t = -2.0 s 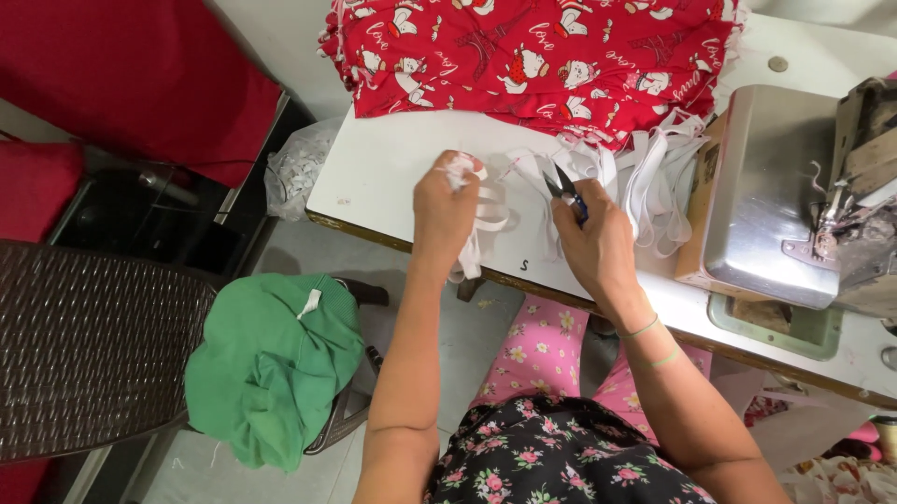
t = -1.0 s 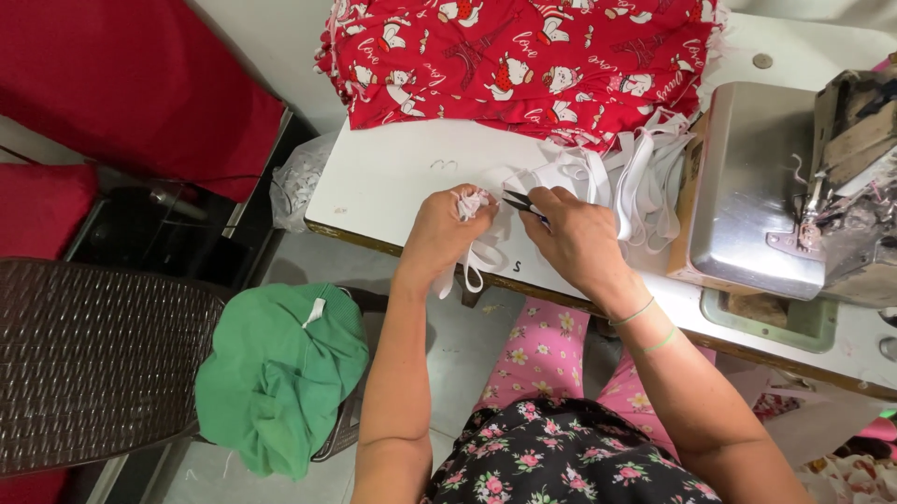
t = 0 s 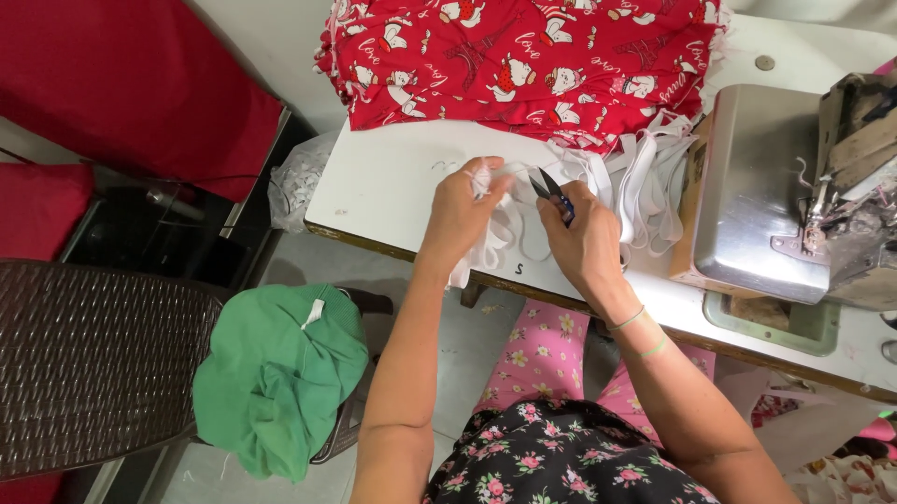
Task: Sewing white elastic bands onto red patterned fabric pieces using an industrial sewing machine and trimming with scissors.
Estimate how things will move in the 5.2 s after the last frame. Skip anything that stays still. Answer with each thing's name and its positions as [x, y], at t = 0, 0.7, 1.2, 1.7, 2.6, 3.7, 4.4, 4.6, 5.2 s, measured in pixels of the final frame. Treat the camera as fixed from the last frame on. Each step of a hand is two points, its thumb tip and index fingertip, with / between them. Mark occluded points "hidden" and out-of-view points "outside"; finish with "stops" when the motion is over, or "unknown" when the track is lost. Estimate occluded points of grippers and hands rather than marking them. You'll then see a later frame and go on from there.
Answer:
blue thread snips: [554, 195] [554, 197] [545, 202] [559, 194] [577, 258] outside outside stops
bunch of white elastic loops: [488, 217] [505, 208] [503, 213] [496, 224] [537, 271] outside outside stops
white elastic loop: hidden hidden hidden [543, 232] [543, 232] [543, 232] [543, 232] [516, 225] [494, 187]
left hand: [509, 182]/[502, 167] [527, 188]/[516, 191] [526, 193]/[529, 182] [522, 183]/[523, 186] [558, 231]/[560, 212] outside [721, 202]/[723, 176] [656, 182]/[664, 150] [654, 163]/[657, 149]
right hand: [547, 206]/[557, 207] [548, 212]/[555, 205] [539, 223]/[538, 184] [548, 205]/[567, 205] [519, 280]/[561, 228] outside outside outside outside

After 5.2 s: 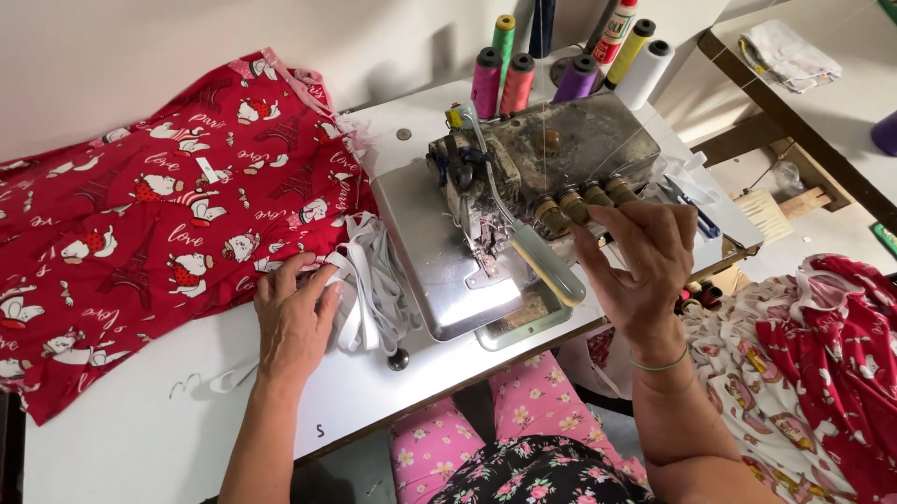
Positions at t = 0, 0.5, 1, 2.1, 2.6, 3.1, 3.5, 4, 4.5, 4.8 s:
left hand: [337, 286]/[334, 271] [338, 286]/[333, 272] [335, 287]/[333, 273] [335, 292]/[333, 277] [335, 293]/[332, 278] [332, 294]/[330, 278] [322, 301]/[320, 284] [304, 301]/[296, 281] [299, 221]/[294, 212] [342, 156]/[325, 149]
right hand: [573, 224]/[590, 211] [578, 226]/[595, 213] [605, 193]/[618, 183] [588, 243]/[595, 220] [582, 241]/[588, 212] [548, 244]/[554, 228] [546, 256]/[563, 232] [651, 307]/[652, 301] [622, 336]/[621, 320] [584, 389]/[579, 390]

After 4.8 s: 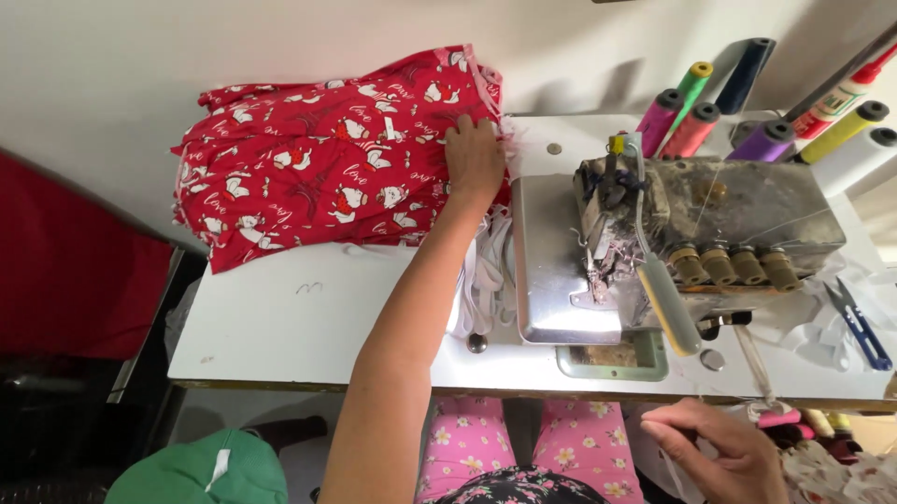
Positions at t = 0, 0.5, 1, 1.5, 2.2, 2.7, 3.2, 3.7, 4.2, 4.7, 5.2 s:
red patterned fabric piece: [343, 161] [387, 138] [335, 386] [436, 363] [465, 351] [517, 360] [535, 357] [534, 361] [524, 342] [491, 341] [491, 341]
white elastic loop: hidden hidden hidden hidden hidden hidden hidden outside [890, 403] [624, 401] [600, 386]
left hand: [498, 144]/[487, 134] [337, 91]/[344, 92] [381, 329]/[397, 323] [464, 268]/[475, 265] [576, 293]/[583, 276] [612, 270]/[631, 244] [603, 275]/[616, 244] [579, 273]/[611, 245] [636, 397]/[619, 375] [599, 385]/[592, 377] [585, 340]/[579, 342]
right hand: [653, 426]/[647, 425] [561, 470]/[549, 449] [384, 392]/[410, 298] [557, 378]/[566, 365] [603, 375]/[601, 364] [652, 348]/[649, 332] [890, 303]/outside outside outside [628, 412]/[646, 369] [629, 387]/[623, 403]

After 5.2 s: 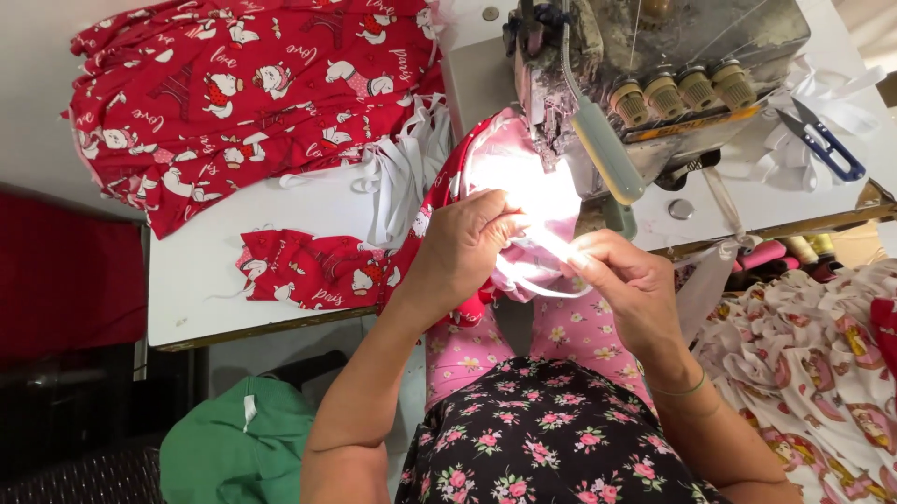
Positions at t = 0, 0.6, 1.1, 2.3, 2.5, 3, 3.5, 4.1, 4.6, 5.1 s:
red patterned fabric piece: [421, 245] [421, 245] [421, 245] [457, 260] [456, 254] [457, 258] [461, 257] [464, 252] [459, 230] [452, 236]
white elastic loop: [544, 263] [530, 241] [536, 246] [533, 230] [531, 224] [530, 224] [536, 211] [537, 208] [533, 193] [529, 200]
left hand: [522, 220]/[519, 225] [496, 183]/[500, 189] [533, 210]/[530, 221] [525, 159]/[528, 158] [522, 175]/[520, 183] [511, 185]/[514, 179] [510, 144]/[520, 131] [509, 144]/[511, 143] [510, 106]/[505, 109] [507, 104]/[506, 114]
right hand: [570, 258]/[568, 275] [580, 258]/[581, 280] [544, 257]/[545, 250] [564, 224]/[564, 230] [538, 235]/[548, 246] [543, 241]/[554, 261] [563, 233]/[580, 261] [573, 236]/[608, 260] [579, 209]/[582, 217] [553, 204]/[589, 231]

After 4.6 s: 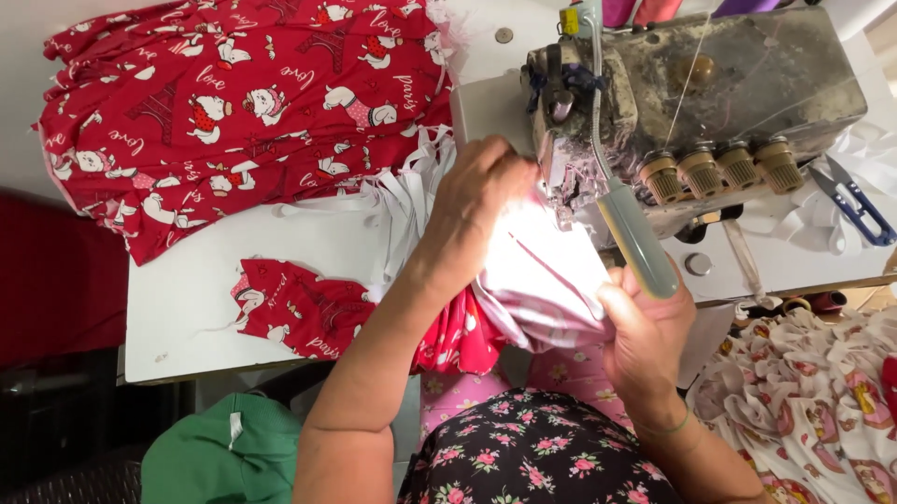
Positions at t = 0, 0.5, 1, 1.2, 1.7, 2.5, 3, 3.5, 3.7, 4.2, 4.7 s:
red patterned fabric piece: [465, 311] [453, 323] [416, 365] [388, 389] [456, 374] [440, 376] [408, 369] [405, 395] [414, 379] [429, 389] [445, 393]
white elastic loop: [549, 273] [544, 279] [522, 292] [532, 311] [552, 315] [555, 307] [553, 337] [543, 344] [552, 341] [558, 337] [565, 339]
left hand: [528, 174]/[523, 183] [524, 167]/[522, 179] [519, 192]/[509, 177] [541, 331]/[541, 320] [547, 360]/[544, 355] [570, 384]/[567, 362] [522, 368]/[516, 362] [523, 454]/[534, 409] [509, 401]/[521, 401] [517, 416]/[526, 405] [537, 390]/[537, 390]
right hand: [598, 289]/[602, 303] [571, 287]/[612, 328] [542, 298]/[555, 283] [554, 338]/[536, 323] [609, 383]/[622, 363] [551, 376]/[570, 352] [553, 382]/[558, 387] [535, 381]/[544, 375] [551, 385]/[562, 377] [551, 408]/[561, 378] [550, 421]/[543, 400]

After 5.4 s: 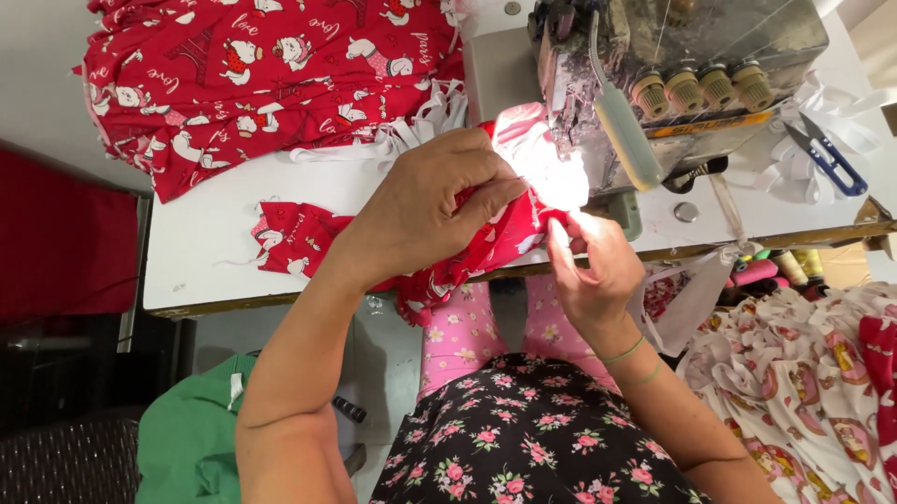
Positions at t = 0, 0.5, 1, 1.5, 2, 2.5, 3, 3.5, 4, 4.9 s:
red patterned fabric piece: [469, 245] [469, 241] [463, 236] [444, 239] [439, 208] [448, 208] [439, 200] [434, 205] [443, 211] [445, 195]
white elastic loop: [558, 185] [559, 196] [556, 209] [532, 192] [555, 225] [552, 226] [532, 217] [523, 230] [563, 232] [559, 209]
left hand: [516, 185]/[500, 205] [503, 172]/[482, 194] [490, 156]/[470, 172] [482, 231]/[509, 258] [536, 267]/[533, 286] [513, 241]/[518, 239] [507, 269]/[514, 284] [472, 269]/[495, 294] [520, 233]/[516, 248] [516, 212]/[521, 219]
right hand: [557, 218]/[560, 236] [573, 240]/[568, 243] [551, 279]/[561, 271] [554, 203]/[553, 206] [564, 262]/[564, 256] [569, 258]/[566, 269] [551, 214]/[548, 221] [543, 228]/[528, 225] [576, 284]/[571, 278] [583, 246]/[575, 258]

